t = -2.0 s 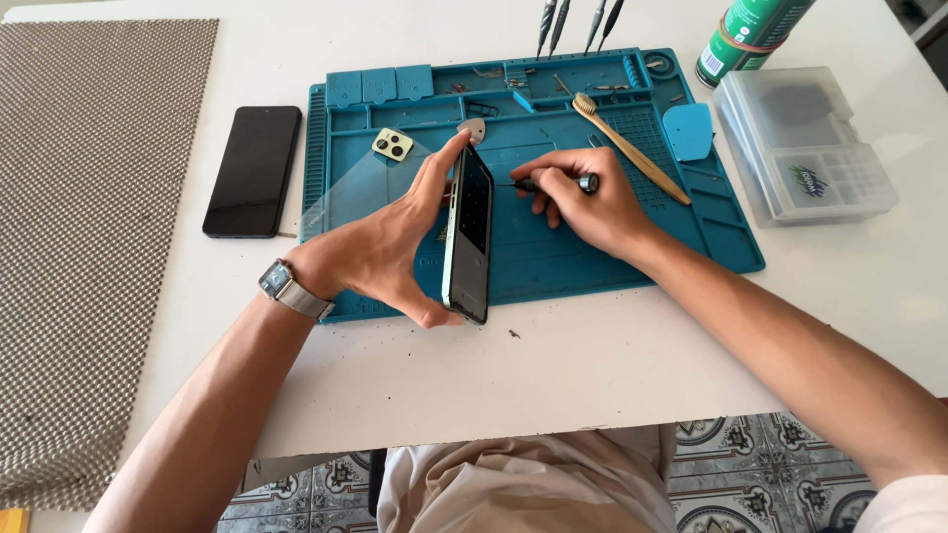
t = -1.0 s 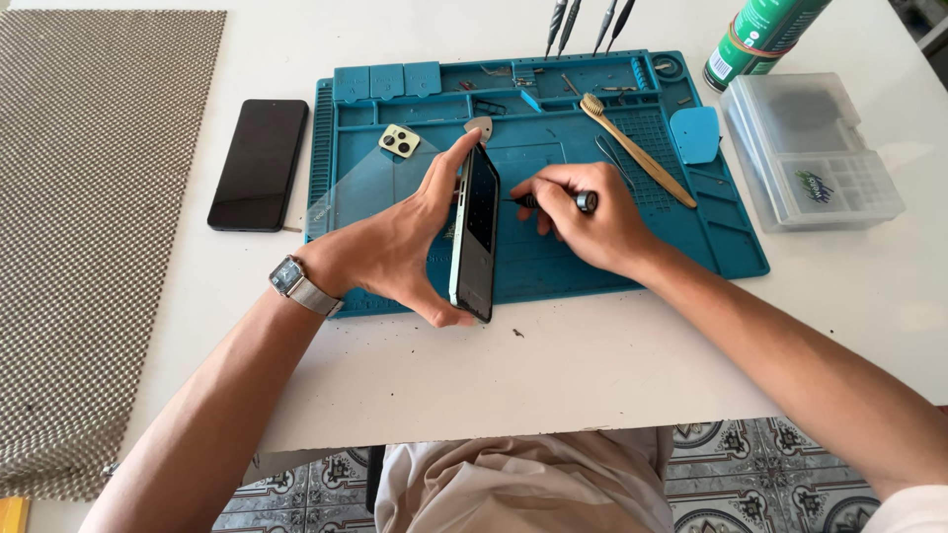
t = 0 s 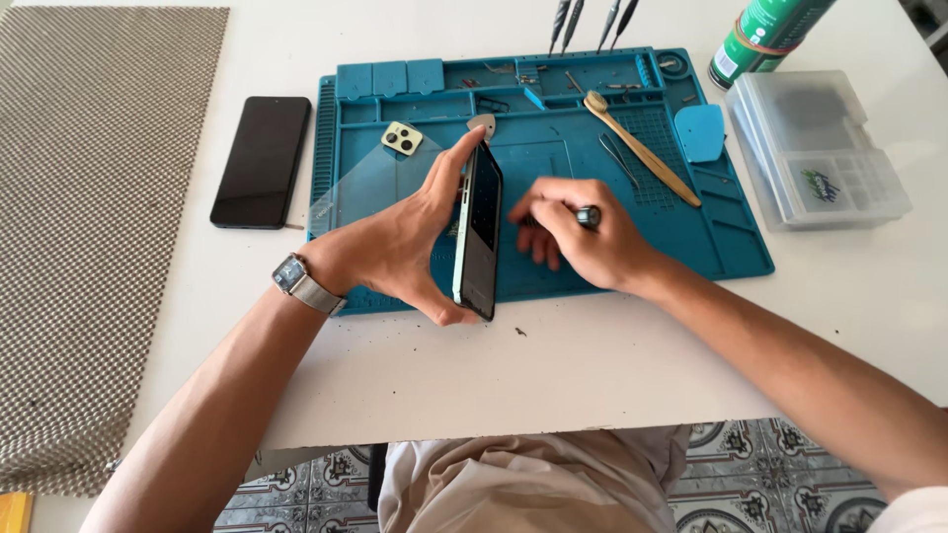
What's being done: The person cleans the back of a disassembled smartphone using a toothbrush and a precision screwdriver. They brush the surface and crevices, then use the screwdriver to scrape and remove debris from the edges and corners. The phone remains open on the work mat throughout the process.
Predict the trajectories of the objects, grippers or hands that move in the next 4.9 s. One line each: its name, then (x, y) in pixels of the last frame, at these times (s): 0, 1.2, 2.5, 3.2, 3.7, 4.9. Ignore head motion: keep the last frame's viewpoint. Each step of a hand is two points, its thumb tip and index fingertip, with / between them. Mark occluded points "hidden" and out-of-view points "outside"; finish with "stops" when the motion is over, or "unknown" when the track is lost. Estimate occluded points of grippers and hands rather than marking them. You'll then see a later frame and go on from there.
disassembled light green smartphone: (478, 232) (475, 230) (475, 229) (455, 170) (456, 184) (446, 200)
dark metal precision screwdriver: (555, 218) (550, 239) (538, 302) (559, 207) (558, 222) (542, 241)
left hand: (463, 323)/(468, 126) (463, 324)/(466, 127) (462, 322)/(467, 129) (484, 282)/(417, 86) (444, 183)/(435, 85) (420, 203)/(441, 115)
right hand: (538, 201)/(517, 226) (527, 232)/(517, 264) (506, 290)/(511, 334) (545, 183)/(519, 205) (536, 201)/(513, 222) (524, 231)/(501, 232)

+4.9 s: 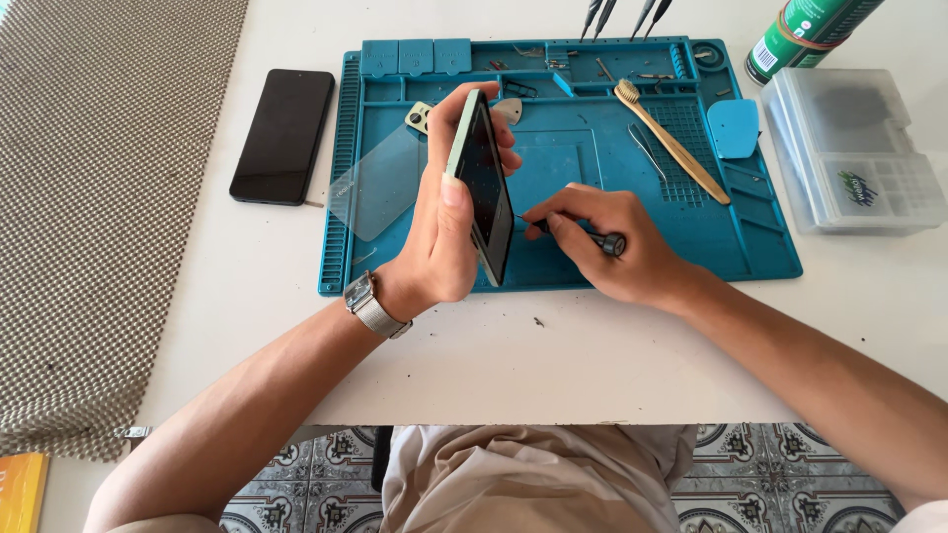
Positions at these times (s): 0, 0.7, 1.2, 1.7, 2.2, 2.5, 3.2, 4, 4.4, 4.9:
disassembled light green smartphone: (483, 187) (485, 192) (486, 191) (486, 193) (471, 185) stops
dark metal precision screwdriver: (572, 234) (568, 230) (570, 235) (570, 249) (560, 266) (537, 289) (566, 243) (574, 226) (566, 234) (561, 236)
left hand: (460, 189)/(481, 96) (476, 208)/(487, 110) (477, 208)/(488, 109) (472, 208)/(487, 111) (432, 177)/(482, 102) (410, 158)/(487, 95) (417, 164)/(496, 136) (424, 173)/(499, 148) stops
right hand: (553, 223)/(529, 222) (556, 214)/(531, 228) (555, 221)/(530, 238) (553, 233)/(534, 252) (541, 250)/(523, 267) (521, 267)/(505, 277) (540, 239)/(521, 259) (549, 219)/(527, 243) (543, 228)/(521, 253) (538, 228)/(518, 256)

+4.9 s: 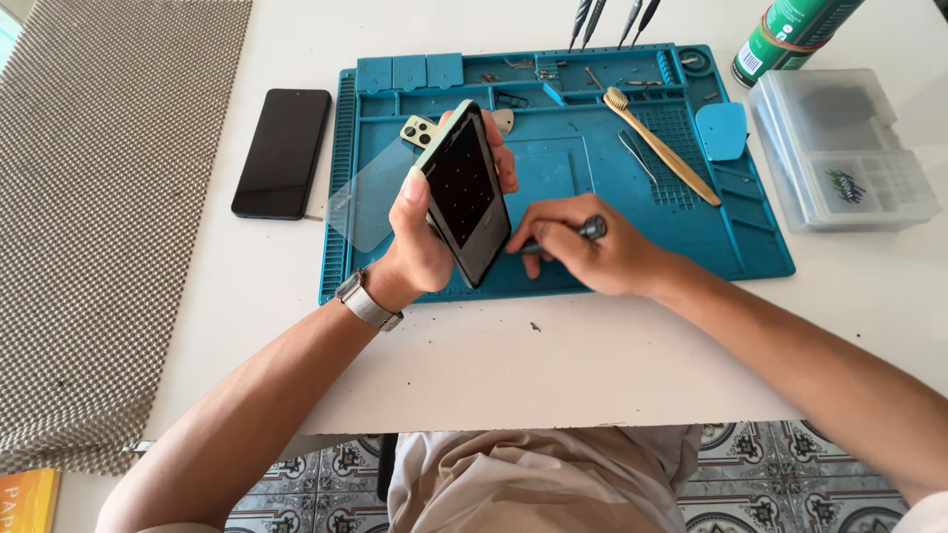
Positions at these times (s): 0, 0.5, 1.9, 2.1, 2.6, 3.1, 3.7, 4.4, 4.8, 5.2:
dark metal precision screwdriver: (557, 240) (538, 262) (545, 249) (550, 238) (547, 243) (551, 232) (528, 258) (526, 266) (528, 261) (528, 270)
right hand: (534, 233)/(515, 261) (522, 251)/(505, 277) (521, 239)/(540, 262) (524, 227)/(543, 256) (522, 229)/(548, 260) (527, 217)/(558, 252) (512, 237)/(528, 267) (506, 252)/(522, 283) (510, 246)/(522, 279) (505, 260)/(527, 282)

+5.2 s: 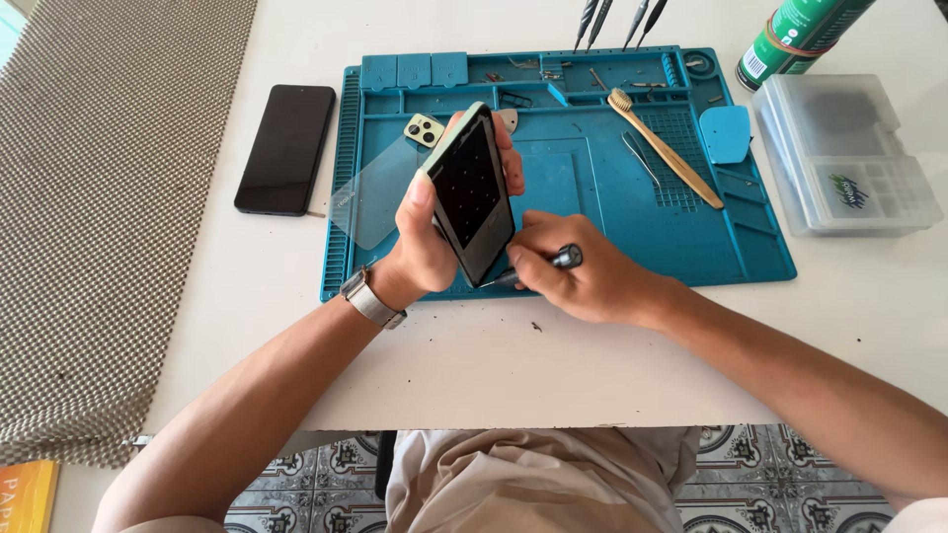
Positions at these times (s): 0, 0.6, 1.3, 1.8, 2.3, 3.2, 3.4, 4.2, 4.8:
disassembled light green smartphone: (471, 194) (480, 197) (478, 199) (473, 197) (471, 197) (469, 197) (468, 198) (476, 214) (476, 268)
dark metal precision screwdriver: (532, 269) (529, 277) (532, 270) (537, 265) (538, 265) (532, 272) (529, 266) (646, 206) (559, 263)
left hand: (425, 184)/(503, 154) (444, 198)/(516, 157) (441, 196)/(517, 155) (434, 193)/(513, 155) (431, 196)/(512, 155) (428, 192)/(508, 159) (427, 198)/(506, 152) (416, 136)/(529, 146) (429, 111)/(548, 211)
right hand: (510, 258)/(531, 281) (500, 273)/(519, 282) (509, 266)/(529, 276) (513, 260)/(541, 275) (513, 259)/(543, 274) (509, 257)/(541, 279) (513, 249)/(526, 281) (632, 158)/(593, 169) (546, 262)/(484, 210)

